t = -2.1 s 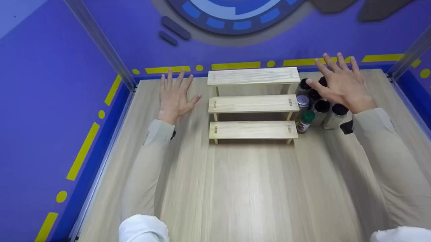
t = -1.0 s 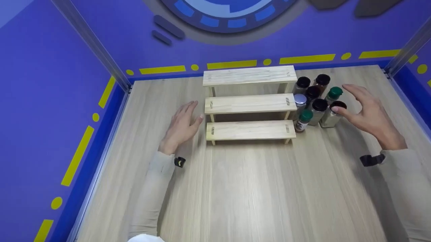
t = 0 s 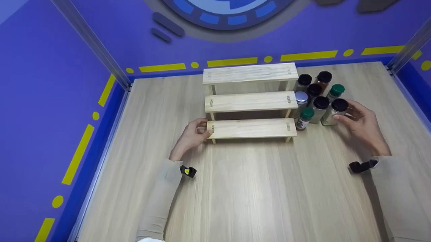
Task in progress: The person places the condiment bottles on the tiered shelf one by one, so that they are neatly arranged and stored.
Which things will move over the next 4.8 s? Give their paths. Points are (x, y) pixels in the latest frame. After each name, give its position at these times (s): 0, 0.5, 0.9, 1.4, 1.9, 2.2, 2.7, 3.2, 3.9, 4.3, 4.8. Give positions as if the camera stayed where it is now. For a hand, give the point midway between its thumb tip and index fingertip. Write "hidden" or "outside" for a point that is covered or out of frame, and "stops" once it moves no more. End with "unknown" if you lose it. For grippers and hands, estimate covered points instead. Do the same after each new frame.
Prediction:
black-capped jar of pale powder: (335, 112) (339, 108) (348, 95) (336, 76) (305, 58) (285, 49) (256, 45) (230, 50) (218, 62) stops
right hand: (338, 112) (344, 107) (352, 94) (341, 73) (308, 54) (288, 46) (256, 42) (231, 47) (218, 59) (216, 60) (228, 53)

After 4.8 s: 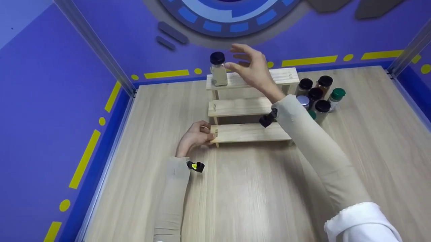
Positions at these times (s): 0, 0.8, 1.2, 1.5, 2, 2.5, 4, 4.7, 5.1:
green-capped bottle of red spice: (312, 116) (312, 116) (312, 116) (312, 116) (312, 116) (307, 122) (318, 101) (291, 72) (273, 65)
right hand: (231, 59) (289, 75) (310, 95) (317, 108) (316, 121) (309, 126) (319, 105) (291, 75) (273, 68)

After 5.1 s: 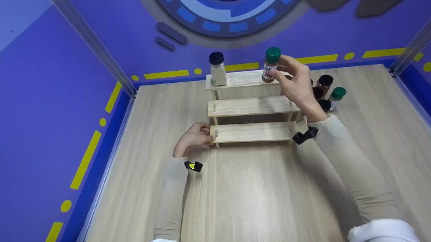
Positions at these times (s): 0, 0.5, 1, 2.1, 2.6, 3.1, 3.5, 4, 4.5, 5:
green-capped bottle of red spice: (271, 65) (248, 62) (240, 65) stops
black-capped jar of gray-brown spice: (324, 106) (324, 106) (324, 106) (324, 106) (324, 106) (324, 106) (324, 106) (324, 106) (324, 106) (319, 115)
right hand: (272, 67) (251, 64) (243, 67) (241, 69) (242, 67) (272, 62) (303, 73) (322, 93) (323, 107) (322, 114)

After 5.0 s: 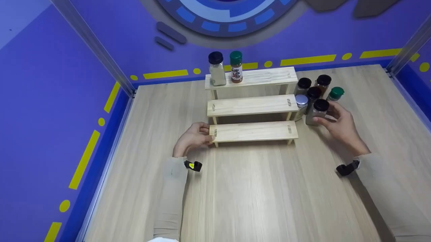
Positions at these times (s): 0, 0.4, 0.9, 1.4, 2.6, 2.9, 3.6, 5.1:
black-capped jar of gray-brown spice: (317, 112) (317, 112) (317, 107) (321, 91) (277, 55) (266, 57) (262, 63) (261, 63)
right hand: (320, 114) (320, 114) (321, 108) (324, 93) (279, 55) (269, 57) (264, 63) (328, 62)

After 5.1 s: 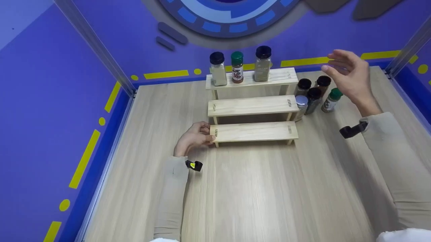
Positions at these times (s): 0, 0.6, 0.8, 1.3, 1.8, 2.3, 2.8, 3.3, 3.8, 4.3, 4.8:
green-capped bottle of gray spice: (332, 100) (332, 100) (332, 100) (333, 100) (336, 96) (346, 74) (323, 57) (289, 61) (282, 63) stops
right hand: (328, 63) (339, 87) (337, 94) (331, 103) (334, 99) (344, 75) (322, 59) (291, 63) (284, 65) (296, 64) (309, 83)

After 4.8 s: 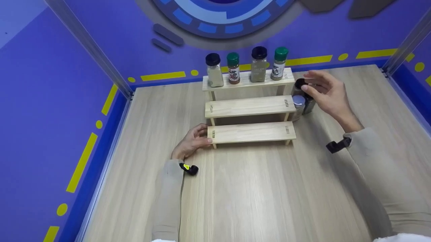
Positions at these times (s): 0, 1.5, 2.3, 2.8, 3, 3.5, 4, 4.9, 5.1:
silver-capped glass jar: (298, 106) (299, 110) (299, 111) (304, 108) (309, 105) (303, 89) (269, 84) (228, 89) (223, 94)
right hand: (306, 83) (304, 110) (300, 115) (308, 110) (313, 105) (307, 89) (273, 85) (231, 91) (227, 93)

